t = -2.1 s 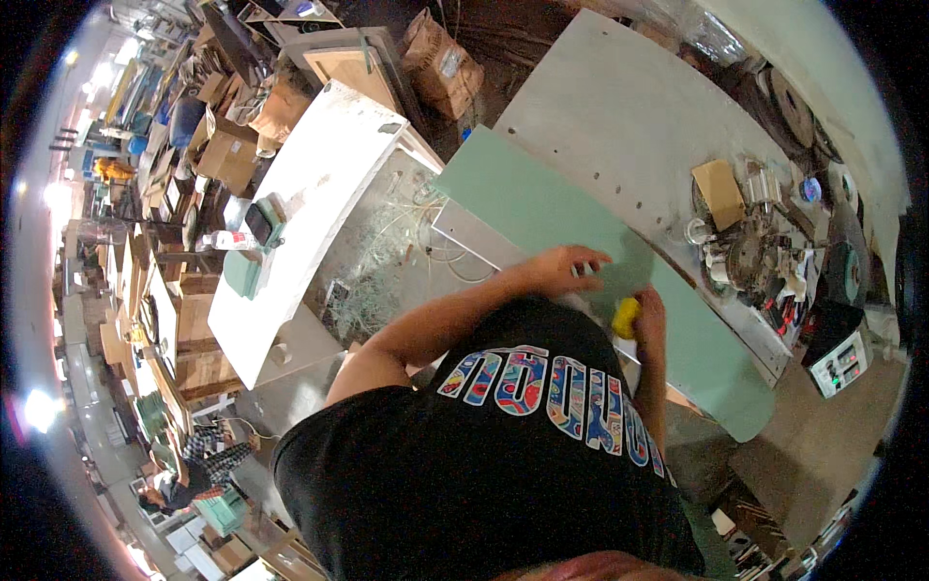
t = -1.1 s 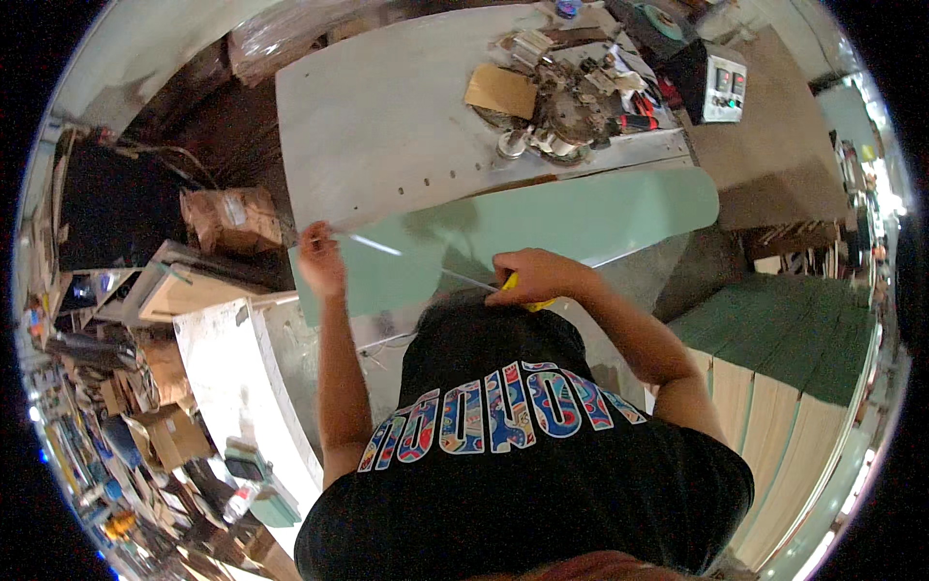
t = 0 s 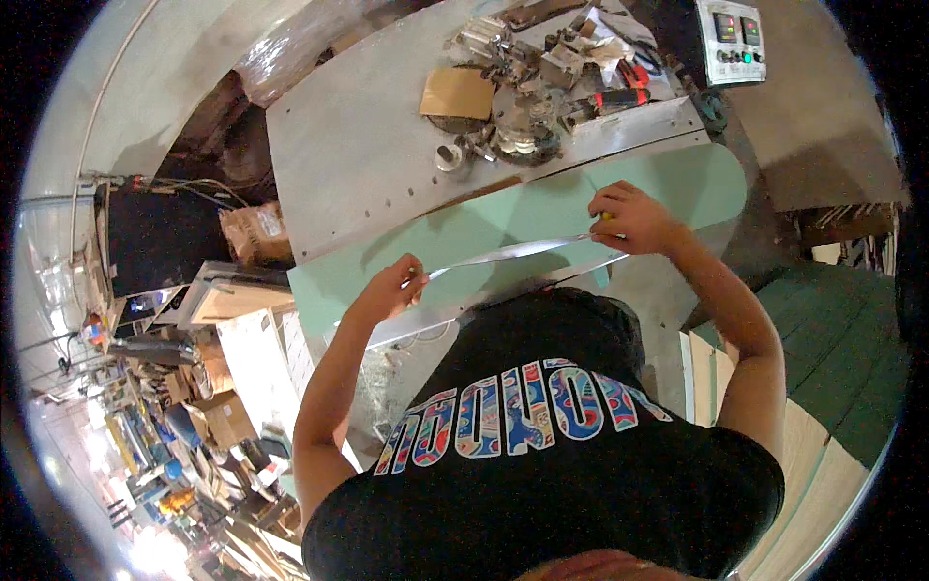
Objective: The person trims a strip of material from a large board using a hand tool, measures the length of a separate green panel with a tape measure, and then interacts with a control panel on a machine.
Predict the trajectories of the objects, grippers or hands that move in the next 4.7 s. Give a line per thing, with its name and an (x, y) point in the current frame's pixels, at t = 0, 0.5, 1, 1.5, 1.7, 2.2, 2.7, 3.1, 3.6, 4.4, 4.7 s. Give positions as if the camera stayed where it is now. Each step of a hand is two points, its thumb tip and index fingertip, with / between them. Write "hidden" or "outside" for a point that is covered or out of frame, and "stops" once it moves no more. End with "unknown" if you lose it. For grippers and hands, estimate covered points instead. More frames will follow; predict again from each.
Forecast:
yellow tape measure: (607, 224) (635, 212) (675, 168) (659, 148) (664, 141) (660, 141) (656, 135) (655, 132) (660, 131) (716, 119) (730, 117)
left hand: (424, 279)/(418, 275) (410, 251)/(405, 251) (347, 248)/(347, 245) (363, 249)/(354, 244) (373, 252)/(358, 245) (372, 245)/(367, 245) (367, 240)/(366, 240) (360, 246)/(359, 244) (362, 253)/(359, 253) stops
right hand: (600, 241)/(602, 232) (629, 221)/(631, 209) (674, 173)/(676, 170) (663, 160)/(660, 153) (662, 155)/(657, 147) (659, 156)/(653, 144) (672, 151)/(671, 143) (671, 149)/(669, 144) (679, 155)/(667, 143) (728, 155)/(724, 148) (748, 161)/(746, 156)

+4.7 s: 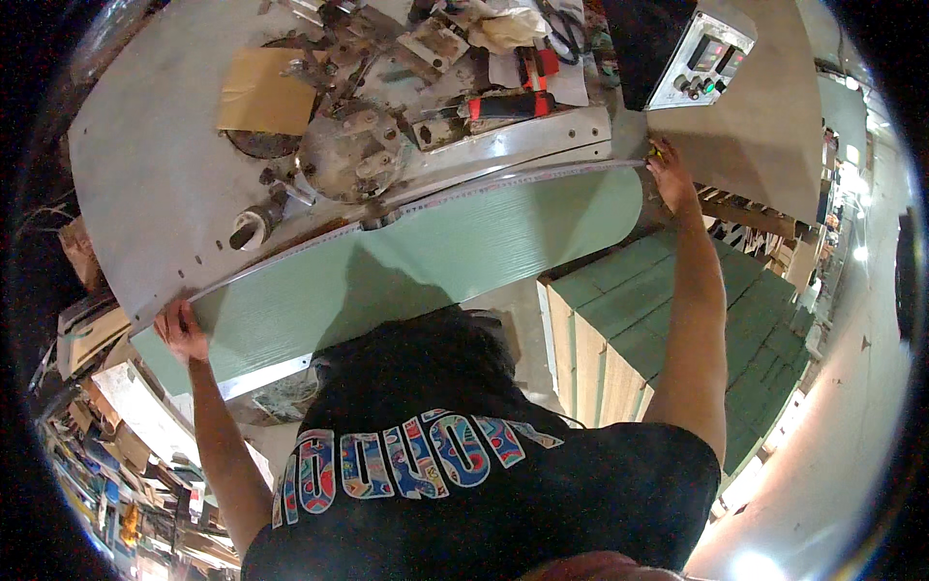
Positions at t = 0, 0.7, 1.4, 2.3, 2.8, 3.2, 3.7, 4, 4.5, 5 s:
yellow tape measure: (658, 154) (646, 180) (636, 250) (618, 260) (594, 278) (543, 305) (435, 327) (348, 365) (294, 379) (254, 376)
left hand: (186, 303)/(182, 300) (181, 308)/(177, 306) (185, 308)/(179, 302) (185, 302)/(179, 299) (191, 299)/(186, 297) (204, 283)/(198, 283) (200, 283)/(192, 280) (205, 278)/(199, 275) (198, 279)/(193, 274) (200, 267)/(191, 264)
right hand: (651, 166)/(650, 159) (644, 190)/(642, 176) (637, 237)/(634, 240) (624, 233)/(622, 237) (601, 250)/(605, 250) (565, 261)/(564, 260) (472, 289)/(466, 280) (369, 349)/(366, 338) (306, 371)/(302, 360) (276, 381)/(269, 363)

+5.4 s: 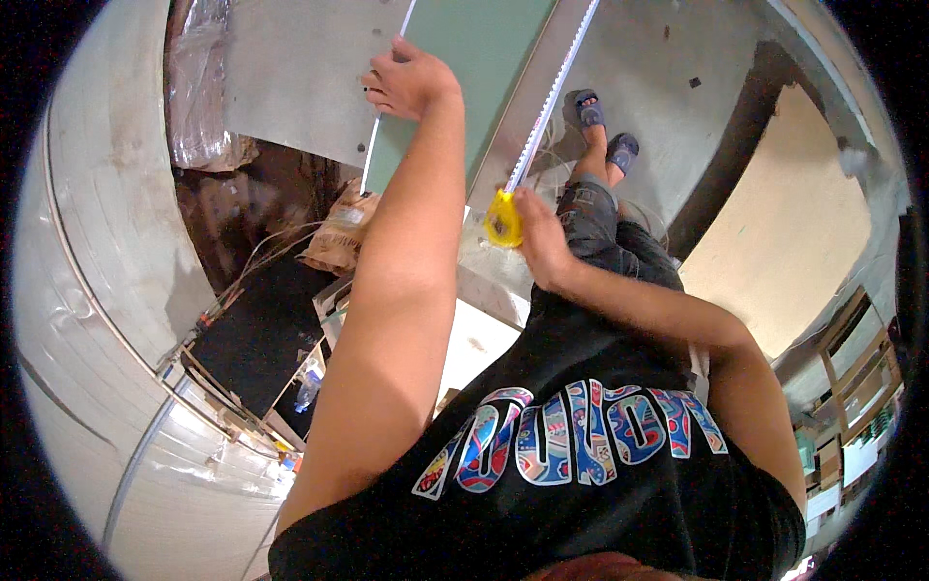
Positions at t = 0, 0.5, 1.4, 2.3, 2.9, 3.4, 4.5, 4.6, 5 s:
yellow tape measure: (504, 221) (453, 263) (434, 265) (440, 272) stops
right hand: (519, 194)/(500, 195) (455, 241)/(458, 244) (437, 248)/(442, 253) stops

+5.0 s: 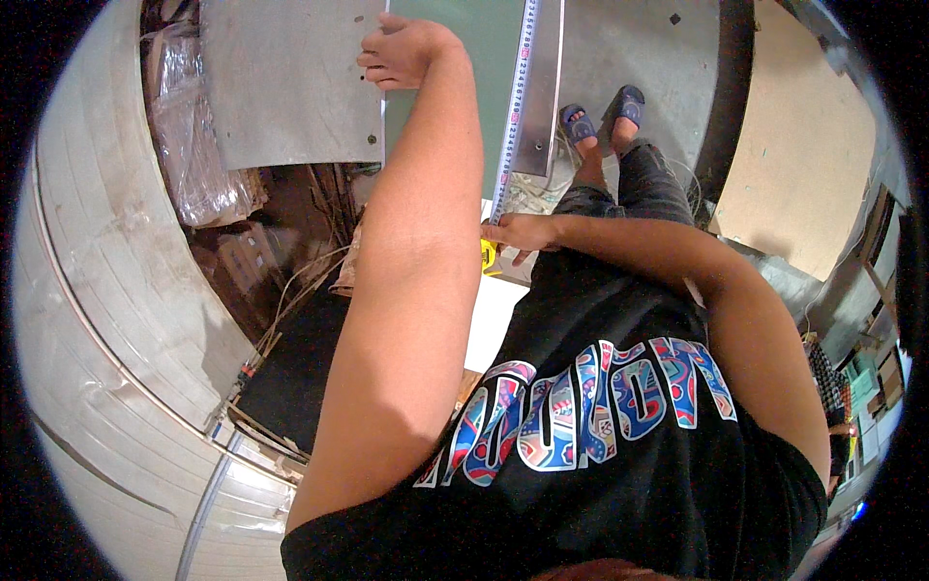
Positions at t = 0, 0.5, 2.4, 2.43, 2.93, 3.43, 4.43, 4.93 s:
yellow tape measure: (489, 256) (491, 257) (493, 257) (493, 257) (535, 131) (516, 206) (497, 227) (497, 226)

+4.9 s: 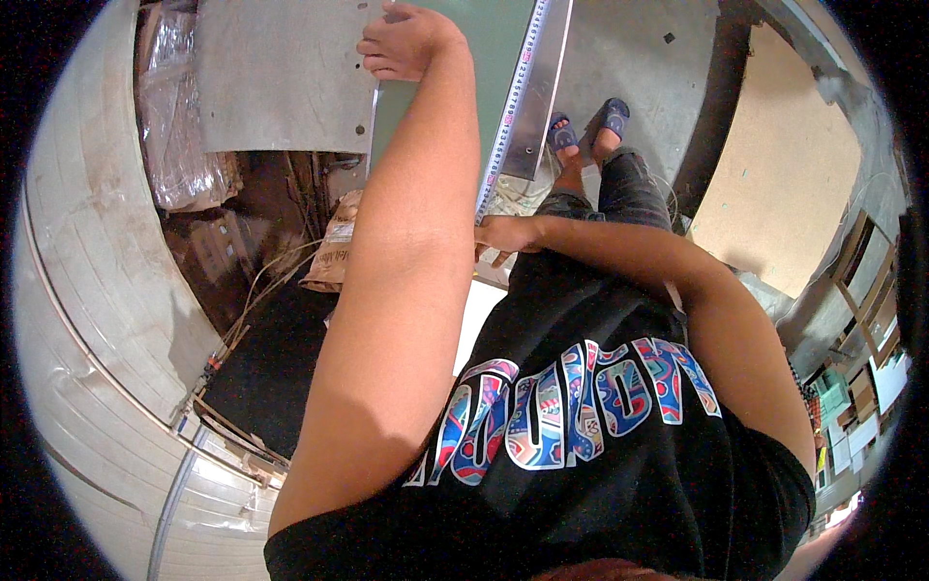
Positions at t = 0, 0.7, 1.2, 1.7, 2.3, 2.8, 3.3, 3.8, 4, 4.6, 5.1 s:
yellow tape measure: (479, 227) (479, 226) (480, 225) (473, 253) (601, 150) (739, 99) (856, 196) (877, 144) hidden hidden hidden
left hand: (389, 10)/(381, 33) (388, 9)/(381, 33) (391, 9)/(385, 31) (388, 14)/(383, 32) (386, 7)/(383, 12) outside unknown
right hand: (455, 231)/(453, 242) (453, 230)/(454, 246) (457, 230)/(459, 253) (462, 229)/(465, 242) (604, 119)/(592, 136) (739, 64)/(712, 66) (824, 134)/(798, 147) (854, 106)/(833, 117) unknown

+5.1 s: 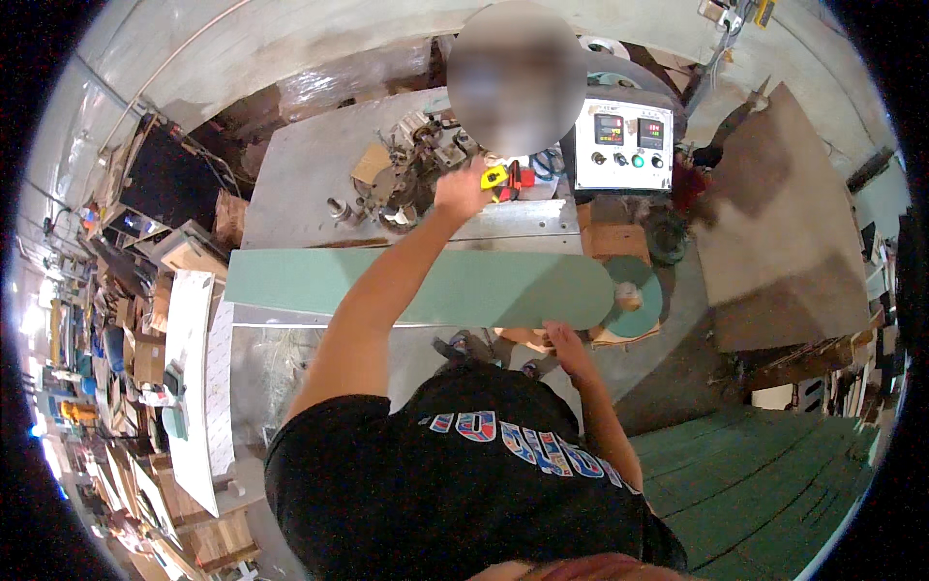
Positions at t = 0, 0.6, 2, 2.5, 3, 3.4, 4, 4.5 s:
left hand: (488, 194)/(480, 171) (491, 167)/(490, 161) (464, 257)/(452, 251) stops
right hand: (550, 328)/(541, 328) (535, 341)/(530, 341) (590, 172)/(615, 145) stops

